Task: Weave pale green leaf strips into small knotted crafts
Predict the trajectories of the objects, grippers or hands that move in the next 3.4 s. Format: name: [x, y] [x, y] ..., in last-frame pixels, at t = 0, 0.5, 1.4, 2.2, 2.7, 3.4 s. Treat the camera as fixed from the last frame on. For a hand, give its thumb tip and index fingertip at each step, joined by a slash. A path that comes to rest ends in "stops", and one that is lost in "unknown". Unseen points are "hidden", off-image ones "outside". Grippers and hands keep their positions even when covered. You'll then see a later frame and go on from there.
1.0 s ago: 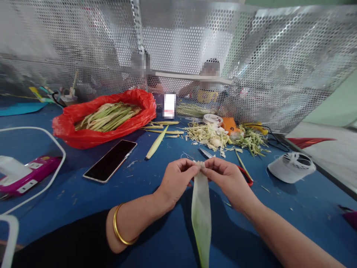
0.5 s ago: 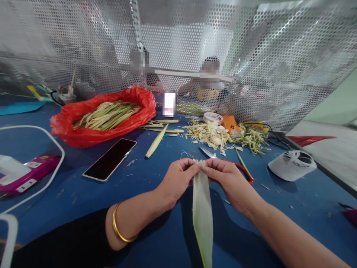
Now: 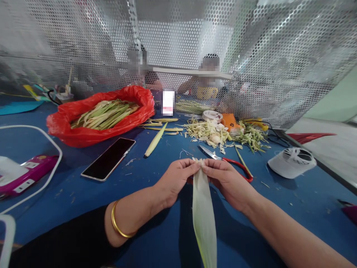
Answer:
wide pale green leaf, split into strips: [204, 210] [201, 210] [204, 208] [202, 209] [199, 208] [197, 205]
left hand: [206, 162]/[201, 171] [205, 162]/[199, 170] [203, 162]/[199, 170] [205, 161]/[200, 171] [204, 161]/[199, 168] [191, 156]/[190, 164]
right hand: [200, 167]/[203, 173] [201, 164]/[202, 170] [200, 162]/[202, 169] [198, 165]/[202, 173] [200, 166]/[200, 169] [203, 163]/[202, 163]

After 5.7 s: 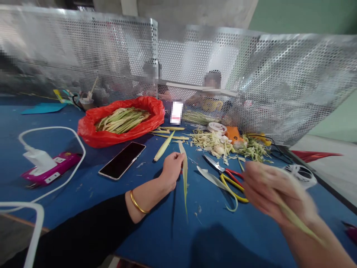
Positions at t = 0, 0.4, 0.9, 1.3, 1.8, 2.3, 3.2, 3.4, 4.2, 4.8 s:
wide pale green leaf, split into strips: [185, 173] [196, 193] [200, 206] [209, 207] [185, 176] [180, 193] [188, 205] [190, 203] [184, 181] [198, 168]
thin pale green leaf strip: [242, 165] [242, 165] [242, 165] [242, 165] [242, 165] [251, 166] [248, 180] [228, 209] hidden hidden
left hand: [186, 154]/[185, 161] [201, 170]/[200, 172] [212, 176]/[212, 177] [201, 167]/[205, 173] [176, 152]/[177, 151] [187, 154]/[186, 160] [204, 164]/[210, 172] [199, 162]/[206, 168] [184, 149]/[186, 154] [191, 149]/[193, 153]

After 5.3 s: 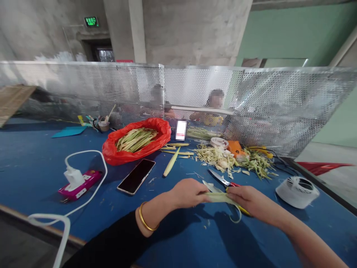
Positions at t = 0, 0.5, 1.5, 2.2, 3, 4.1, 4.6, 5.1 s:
wide pale green leaf, split into strips: [216, 197] [201, 177] [204, 175] [201, 180] [214, 170] [211, 200] [203, 192] [188, 184]
thin pale green leaf strip: hidden hidden [195, 166] [192, 165] [176, 154] [184, 180] stops
curled pale green leaf strip: [213, 189] [213, 189] [213, 189] [213, 189] [213, 189] hidden [215, 190] [221, 188]
left hand: [210, 197]/[208, 202] [207, 182]/[209, 187] [205, 182]/[209, 181] [202, 181]/[209, 181] [186, 167]/[190, 166] [221, 184]/[219, 195] [215, 179]/[213, 185] [200, 163]/[200, 164]
right hand: [226, 195]/[234, 207] [230, 167]/[230, 174] [202, 189]/[202, 201] [202, 190]/[202, 203] [216, 184]/[216, 192] [219, 188]/[214, 185] [217, 185]/[217, 183] [218, 181]/[216, 183]

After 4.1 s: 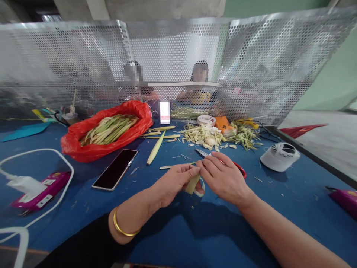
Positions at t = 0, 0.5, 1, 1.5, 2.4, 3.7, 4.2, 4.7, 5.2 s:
wide pale green leaf, split into strips: [193, 184] [185, 177] [167, 173] [192, 185] [192, 192] [190, 196] [182, 178] [185, 156] [184, 158]
curled pale green leaf strip: hidden [201, 171] [205, 169] [195, 191] hidden hidden hidden hidden hidden
scissors with red and yellow handles: [209, 157] [209, 157] [209, 157] [209, 157] [209, 157] [209, 157] [216, 161] [221, 148] [220, 151]
left hand: [203, 166]/[202, 177] [196, 162]/[196, 168] [178, 146]/[179, 148] [196, 163]/[199, 164] [204, 170]/[206, 171] [208, 173]/[206, 181] [195, 157]/[197, 163] [198, 139]/[199, 142] [199, 139]/[199, 144]
right hand: [202, 170]/[198, 166] [202, 165]/[202, 164] [202, 162]/[200, 165] [198, 170]/[197, 171] [201, 168]/[205, 166] [201, 167]/[205, 168] [229, 171]/[222, 163] [226, 158]/[218, 147] [216, 162]/[215, 152]

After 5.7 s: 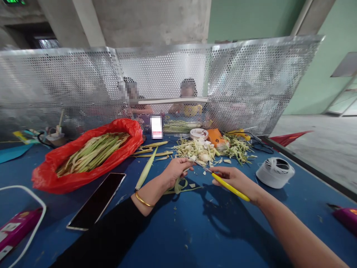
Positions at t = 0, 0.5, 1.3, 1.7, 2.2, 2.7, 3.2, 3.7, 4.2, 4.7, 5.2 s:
wide pale green leaf, split into strips: [178, 183] [176, 182] [198, 177] [166, 195] [162, 211] [184, 202] [179, 197] [181, 202] [171, 225] [151, 225] [152, 214]
scissors with red and yellow handles: [213, 174] [213, 174] [217, 184] [217, 184] [217, 184] [217, 184] [217, 184] [217, 184] [217, 184] [217, 184] [202, 175]
left hand: [195, 163]/[195, 166] [195, 162]/[193, 167] [201, 152]/[206, 155] [154, 174]/[154, 175] [140, 213]/[141, 204] [180, 194]/[185, 216] [178, 194]/[183, 213] [182, 200]/[188, 218] [182, 201]/[188, 221] [160, 181]/[162, 187] [164, 182]/[169, 195]
right hand: [210, 183]/[207, 176] [210, 181]/[207, 178] [189, 193]/[186, 174] [177, 215]/[180, 216] [183, 202]/[185, 208] [180, 203]/[182, 208] [195, 178]/[195, 179] [180, 203]/[182, 199] [183, 196]/[186, 203] [195, 184]/[193, 188] [201, 185]/[196, 192]

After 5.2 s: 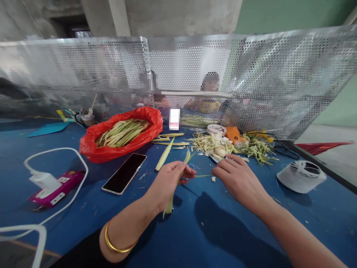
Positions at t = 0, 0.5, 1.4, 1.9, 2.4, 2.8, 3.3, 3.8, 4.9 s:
wide pale green leaf, split into strips: [175, 186] [188, 208] [181, 197] [182, 200] [182, 199] [182, 200] [182, 200] [181, 200] [208, 173]
scissors with red and yellow handles: [222, 163] [228, 171] [233, 172] stops
left hand: [187, 162]/[191, 174] [199, 170]/[198, 182] [182, 159]/[177, 163] [183, 159]/[181, 167] [183, 159]/[182, 167] [184, 160]/[183, 167] [184, 159]/[184, 166] [183, 158]/[181, 165] [210, 171]/[209, 190]
right hand: [220, 172]/[214, 178] [218, 171]/[213, 166] [188, 214]/[186, 214] [187, 205]/[189, 225] [181, 215]/[178, 230] [179, 218]/[174, 230] [179, 220]/[174, 232] [182, 213]/[175, 229] [211, 172]/[212, 181]

